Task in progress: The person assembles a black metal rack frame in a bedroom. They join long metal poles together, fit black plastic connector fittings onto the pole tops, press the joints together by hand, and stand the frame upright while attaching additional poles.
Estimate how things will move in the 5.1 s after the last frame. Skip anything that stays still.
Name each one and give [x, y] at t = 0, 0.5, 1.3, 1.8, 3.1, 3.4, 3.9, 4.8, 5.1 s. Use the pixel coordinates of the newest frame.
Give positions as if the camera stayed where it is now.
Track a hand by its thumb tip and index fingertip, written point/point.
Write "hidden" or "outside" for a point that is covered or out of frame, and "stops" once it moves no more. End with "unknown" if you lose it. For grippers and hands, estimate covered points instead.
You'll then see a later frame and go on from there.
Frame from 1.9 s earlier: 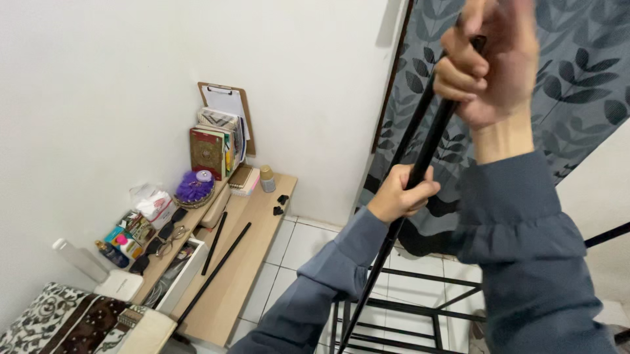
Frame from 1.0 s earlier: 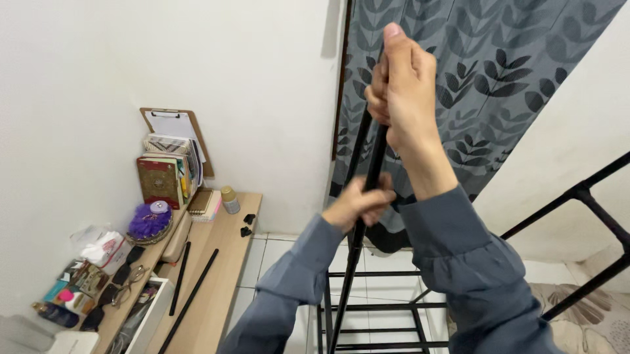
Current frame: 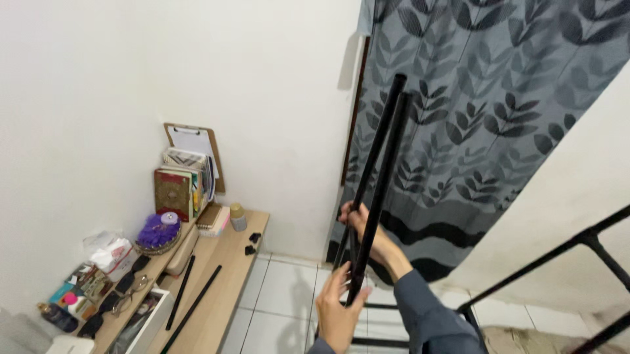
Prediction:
short black metal pole: [180, 292] [180, 292] [180, 292] [180, 292] [180, 292] [180, 292] [191, 287] [183, 262] [191, 261]
long black metal pole: [189, 314] [189, 314] [189, 314] [189, 314] [189, 314] [189, 314] [189, 314] [208, 302] [225, 249]
short black metal pole: [382, 187] [382, 187] [382, 187] [360, 187] [414, 201] stops
left hand: [369, 289]/[349, 263] [358, 278]/[339, 254] [321, 184]/[312, 162] [323, 109]/[349, 108] [280, 240]/[282, 226] [234, 289]/[239, 291] [205, 303]/[195, 290] [191, 268]/[195, 266] [192, 257]/[202, 251]
right hand: [353, 214]/[344, 208] [335, 226]/[336, 211] [395, 167]/[369, 158] [395, 98]/[351, 100] [310, 273]/[339, 230] [224, 270]/[226, 256] [219, 283]/[220, 274] [213, 295]/[217, 293] [245, 229]/[237, 232]

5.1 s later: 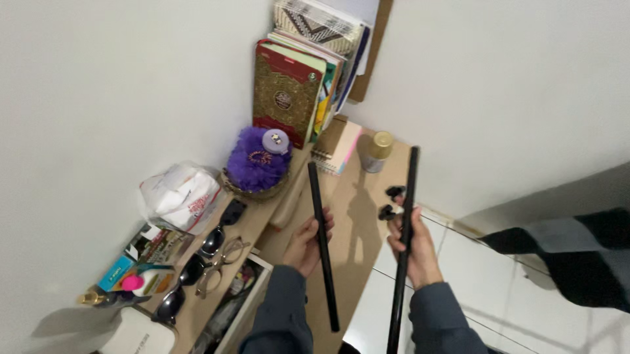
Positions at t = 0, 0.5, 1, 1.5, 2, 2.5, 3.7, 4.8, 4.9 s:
short black metal pole: [324, 246] [353, 199] [319, 185] [329, 223] [399, 274] hidden hidden hidden hidden
long black metal pole: [403, 261] [419, 241] [357, 240] [323, 242] hidden hidden hidden hidden hidden
left hand: [315, 221]/[327, 211] [342, 178]/[343, 167] [312, 177]/[303, 166] [324, 204]/[325, 192] [349, 215]/[334, 194] outside unknown
right hand: [422, 208]/[397, 202] [460, 187]/[442, 174] [375, 220]/[370, 217] [336, 223]/[336, 222] [444, 334]/[431, 309] unknown

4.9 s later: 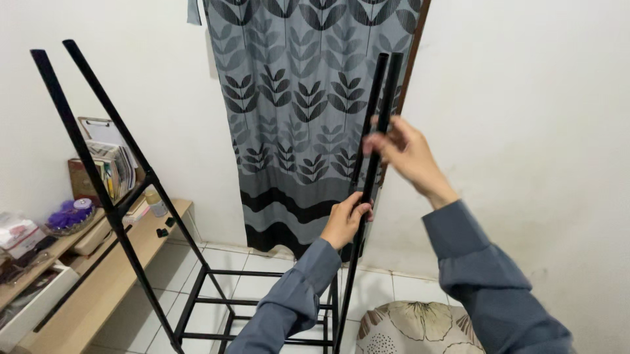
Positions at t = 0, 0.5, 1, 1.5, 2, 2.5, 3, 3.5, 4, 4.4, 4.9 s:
short black metal pole: [382, 130] [386, 132] [393, 119] [384, 143] [391, 140] [382, 148] [386, 162] [384, 139] [380, 146] [381, 137] [379, 135]
left hand: [368, 203]/[369, 202] [376, 209]/[382, 209] [392, 194]/[382, 210] [387, 178]/[384, 185] [391, 187]/[387, 181] [388, 192]/[387, 203] [389, 192]/[381, 198] [381, 180]/[379, 183] [388, 179]/[369, 167] [382, 173]/[385, 164] [386, 153]/[385, 150]
right hand: [371, 138]/[377, 123] [387, 91]/[388, 56] [412, 75]/[401, 49] [396, 82]/[385, 80] [414, 52]/[396, 81] [396, 65]/[389, 96] [415, 81]/[398, 117] [387, 86]/[371, 86] [377, 105]/[388, 98] [387, 96]/[383, 73] [375, 91]/[396, 84]

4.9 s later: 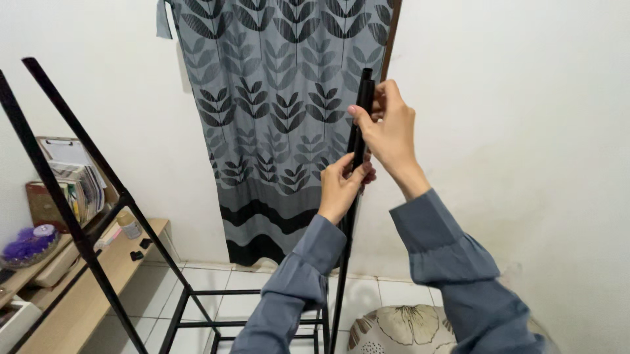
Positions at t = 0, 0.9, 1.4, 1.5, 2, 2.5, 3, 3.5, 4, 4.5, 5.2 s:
short black metal pole: [360, 146] [358, 160] [357, 158] [355, 156] [361, 144] [354, 149] [351, 143] [354, 146] [359, 146] [358, 152] [363, 156]
left hand: [367, 163]/[366, 159] [339, 84]/[346, 92] [334, 77]/[370, 96] [331, 81]/[367, 91] [327, 148]/[337, 137] [369, 167]/[362, 178] [364, 169]/[350, 176] [367, 167]/[359, 167] [356, 143]/[371, 149] [348, 141]/[362, 164] [344, 96]/[346, 89]
right hand: [354, 104]/[374, 98] [388, 78]/[346, 88] [390, 80]/[343, 91] [389, 79]/[345, 88] [386, 88]/[377, 80] [362, 87]/[352, 90] [363, 94]/[350, 79] [360, 99]/[354, 87] [361, 95]/[376, 97] [366, 97]/[358, 86] [386, 94]/[359, 95]

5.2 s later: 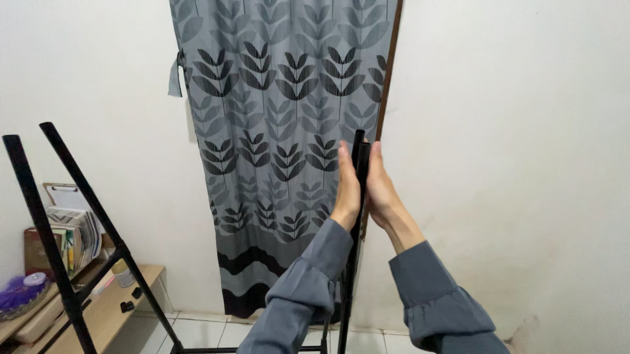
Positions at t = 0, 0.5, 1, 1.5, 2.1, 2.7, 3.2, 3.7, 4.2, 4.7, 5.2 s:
short black metal pole: [359, 206] [356, 205] [362, 198] [355, 208] [358, 228] [357, 216] [360, 212] [351, 208] [354, 204] [359, 204] [353, 215]
left hand: [338, 150]/[341, 141] [337, 152]/[338, 138] [370, 225]/[367, 230] [367, 235]/[352, 243] [357, 206]/[348, 181] [369, 160]/[361, 140] [371, 167]/[355, 140] [313, 192]/[315, 177] [358, 270]/[344, 247] [360, 298]/[358, 293] [358, 293]/[357, 295]
right hand: [378, 148]/[354, 147] [389, 141]/[364, 136] [379, 129]/[358, 127] [375, 136]/[355, 157] [399, 123]/[381, 118] [367, 141]/[359, 131] [367, 141]/[356, 130] [388, 165]/[368, 151] [364, 152]/[358, 138] [358, 157]/[357, 153] [350, 159]/[348, 159]

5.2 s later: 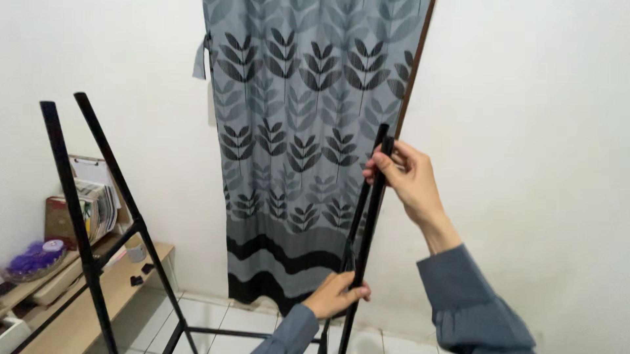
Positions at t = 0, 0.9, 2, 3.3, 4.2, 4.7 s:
short black metal pole: [374, 208] [376, 212] [398, 211] [374, 201] hidden hidden
short black metal pole: [69, 187] [69, 187] [118, 207] [93, 179] hidden hidden
left hand: [369, 288]/[368, 289] [378, 284]/[372, 280] [119, 84]/[110, 69] outside/[49, 186] [73, 286]/[70, 261] [107, 318]/[98, 298]
right hand: [378, 151]/[375, 151] [385, 154]/[386, 148] [378, 106]/[401, 105] [446, 228]/[416, 201] [57, 216]/[78, 206] [134, 275]/[150, 271]

